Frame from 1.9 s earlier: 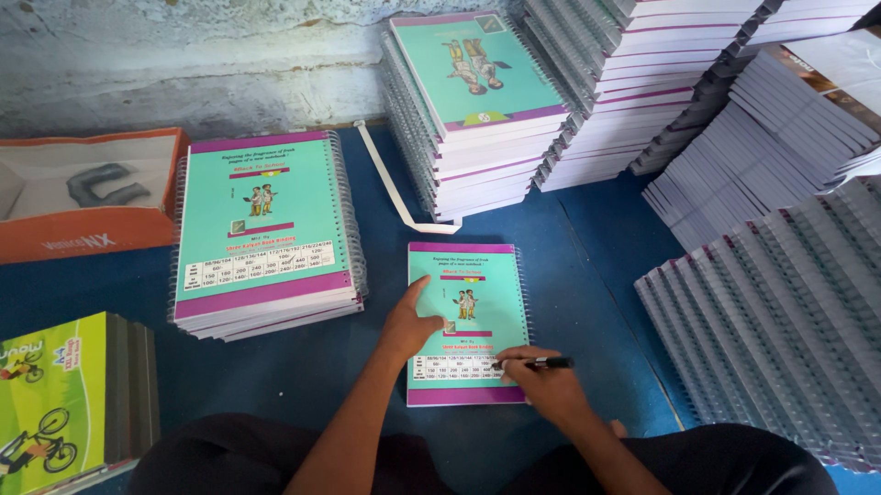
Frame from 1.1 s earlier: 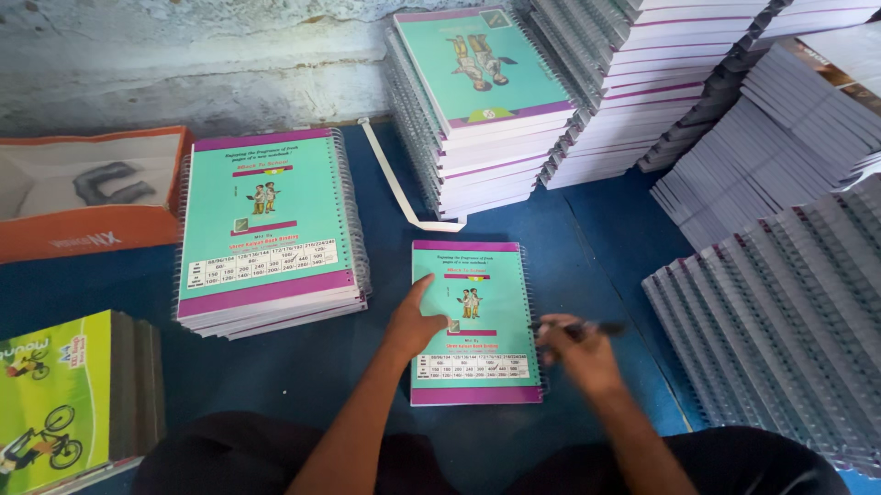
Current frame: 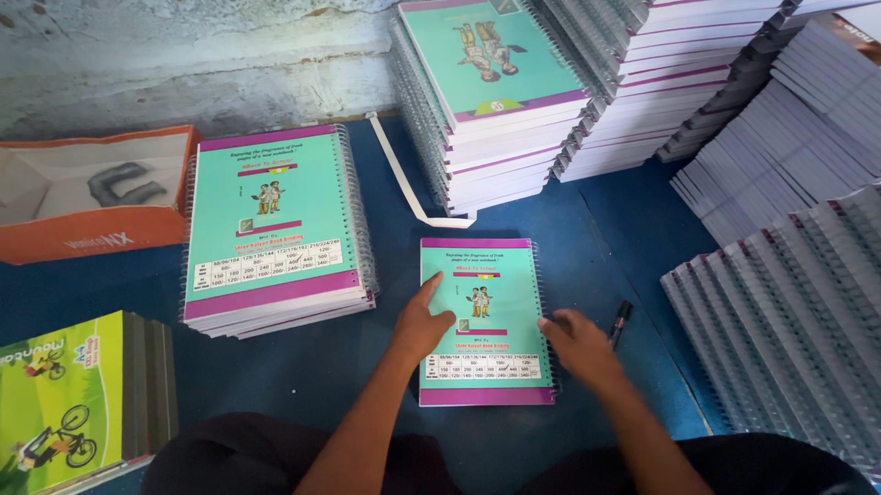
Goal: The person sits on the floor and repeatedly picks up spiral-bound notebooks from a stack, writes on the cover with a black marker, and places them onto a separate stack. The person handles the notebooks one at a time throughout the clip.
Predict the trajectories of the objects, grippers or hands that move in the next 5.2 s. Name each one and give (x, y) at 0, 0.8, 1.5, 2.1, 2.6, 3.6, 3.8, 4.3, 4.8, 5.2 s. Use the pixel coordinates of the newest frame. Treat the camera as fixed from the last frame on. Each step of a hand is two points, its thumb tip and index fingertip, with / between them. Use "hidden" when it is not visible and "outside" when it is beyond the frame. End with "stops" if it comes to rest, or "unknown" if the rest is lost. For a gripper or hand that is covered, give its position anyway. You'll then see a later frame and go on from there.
teal spiral notebook: (483, 322) (486, 324) (505, 304) (503, 305) (492, 305) (556, 307) (554, 283) (439, 228) (271, 169) (257, 191)
left hand: (450, 315)/(439, 271) (456, 312)/(452, 304) (515, 285)/(508, 247) (512, 300)/(523, 280) (467, 322)/(480, 294) (448, 366)/(435, 336) (442, 340)/(427, 305) (320, 280)/(316, 236) (160, 182)/(170, 164) (169, 207)/(178, 194)
right hand: (540, 319)/(558, 313) (537, 330)/(558, 321) (551, 323)/(563, 316) (580, 300)/(607, 255) (536, 299)/(531, 265) (559, 296)/(561, 272) (581, 277)/(563, 243) (479, 216)/(479, 198) (325, 169)/(327, 167) (304, 196)/(310, 189)

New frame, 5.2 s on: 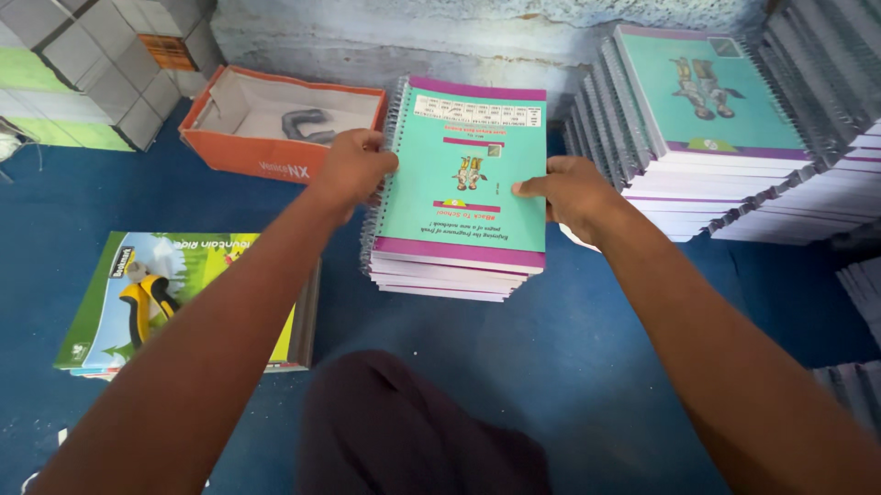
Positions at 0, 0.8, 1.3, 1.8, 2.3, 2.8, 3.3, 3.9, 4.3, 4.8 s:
left hand: (395, 163)/(399, 153) (388, 167)/(380, 150) (386, 172)/(380, 160) (392, 170)/(375, 144) (601, 284)/(608, 271) (600, 331)/(596, 320) (597, 319)/(599, 313) (590, 315)/(592, 308) stops
right hand: (517, 187)/(516, 181) (511, 206)/(530, 199) (510, 199)/(524, 181) (534, 193)/(560, 182) (640, 327)/(650, 312) (666, 353)/(662, 345) (725, 302)/(712, 311) (858, 156)/(825, 168) (836, 145)/(826, 163) (789, 158)/(770, 190)

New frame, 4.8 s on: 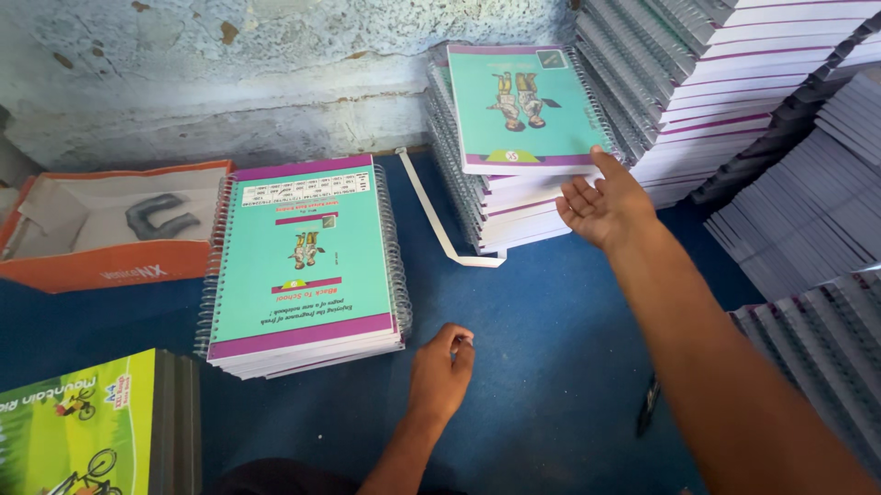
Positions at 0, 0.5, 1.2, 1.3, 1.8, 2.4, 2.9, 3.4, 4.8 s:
teal spiral notebook: (526, 106) (547, 126) (568, 149) (577, 163) (634, 274) (603, 342) (587, 336) (546, 344) (529, 363)
left hand: (468, 344)/(467, 335) (467, 346)/(468, 340) (475, 348)/(466, 329) (485, 353)/(474, 328) (580, 333)/(598, 269) (589, 392)/(600, 367) (559, 364)/(540, 341) (530, 350)/(509, 325) (494, 360)/(478, 336)
right hand: (594, 151)/(594, 180) (618, 172)/(604, 191) (602, 201)/(591, 200) (620, 216)/(606, 211) (741, 328)/(712, 312) (728, 322)/(697, 335) (677, 340)/(652, 329) (599, 373)/(601, 331) (590, 368)/(598, 345)

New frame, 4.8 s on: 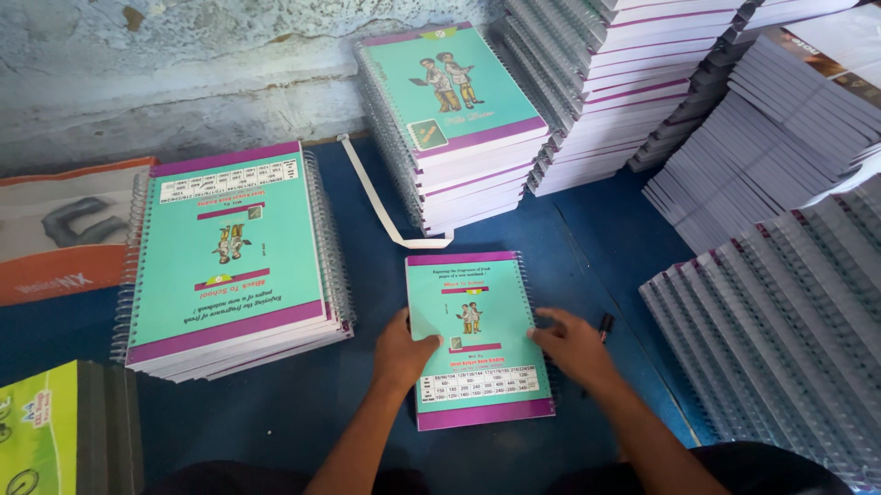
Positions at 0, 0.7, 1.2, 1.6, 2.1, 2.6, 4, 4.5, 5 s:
black marker: (602, 334) (594, 357) (568, 360) (556, 373) (547, 377) (549, 376) (577, 341) (584, 323) (570, 324)
right hand: (531, 336)/(540, 314) (576, 357)/(595, 381) (548, 351)/(552, 357) (532, 366)/(520, 368) (525, 377)/(516, 374) (526, 375)/(516, 372) (552, 326)/(555, 359) (571, 323)/(578, 341) (557, 331)/(576, 327)

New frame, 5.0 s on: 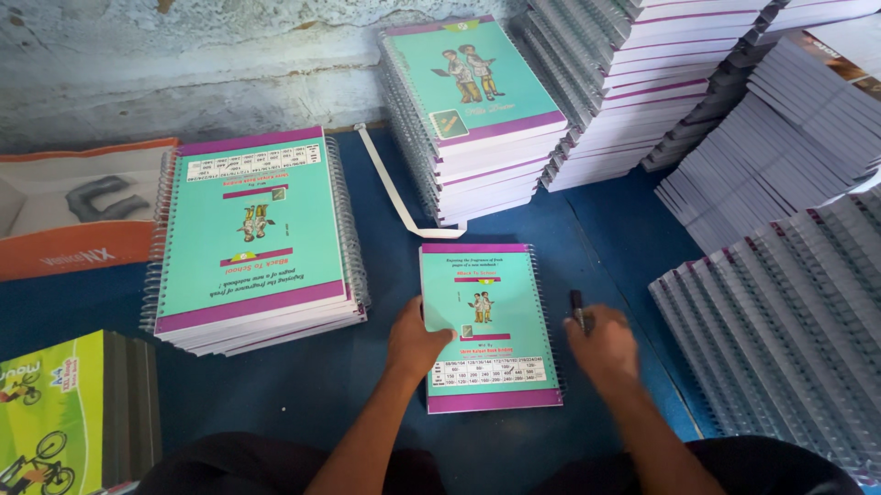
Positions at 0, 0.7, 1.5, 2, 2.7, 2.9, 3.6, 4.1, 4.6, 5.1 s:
black marker: (580, 316) (566, 302) stops
teal spiral notebook: (487, 326) (485, 328) (485, 338) (505, 331) (368, 231) (294, 200) (225, 204) (229, 211) stops
left hand: (452, 333)/(431, 302) (450, 320)/(441, 311) (447, 331)/(435, 320) (462, 327)/(445, 309) (311, 231)/(305, 207) (239, 199)/(232, 185) (184, 209)/(166, 200) (189, 211)/(158, 204) (193, 216)/(164, 212) (188, 224)/(180, 212)
right hand: (567, 322)/(585, 319) (533, 336)/(556, 317) (526, 333)/(538, 324) (551, 324)/(555, 315) (454, 251)/(456, 210) (379, 217)/(399, 172) (298, 220)/(328, 177) (296, 223)/(333, 182) (309, 225)/(336, 182) (314, 224)/(345, 194)

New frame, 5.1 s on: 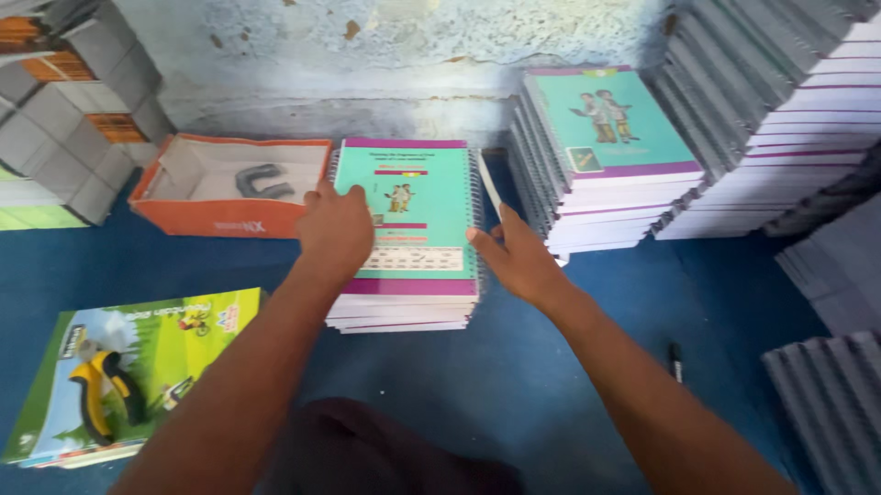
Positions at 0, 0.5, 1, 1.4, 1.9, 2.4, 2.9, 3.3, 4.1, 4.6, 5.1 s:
teal spiral notebook: (608, 120) (608, 120) (608, 120) (609, 121) (607, 125) (597, 158) (597, 173) (603, 198) (652, 289) (630, 323) (571, 327)
left hand: (361, 217)/(355, 205) (386, 199)/(380, 176) (571, 202)/(553, 182) (576, 159)/(557, 167) (577, 161)/(561, 168) (581, 201)/(570, 204) (601, 207)/(596, 202) (604, 247)/(592, 231) (607, 362)/(601, 360) (660, 302)/(633, 316) (602, 323)/(581, 301)
right hand: (472, 235)/(494, 214) (624, 340)/(630, 318) (647, 361)/(649, 338) (637, 352)/(639, 329) (635, 352)/(636, 328) (639, 354)/(646, 319) (638, 362)/(654, 321) (694, 306)/(661, 294) (733, 342)/(722, 326) (686, 381)/(697, 336) (636, 425)/(628, 355)

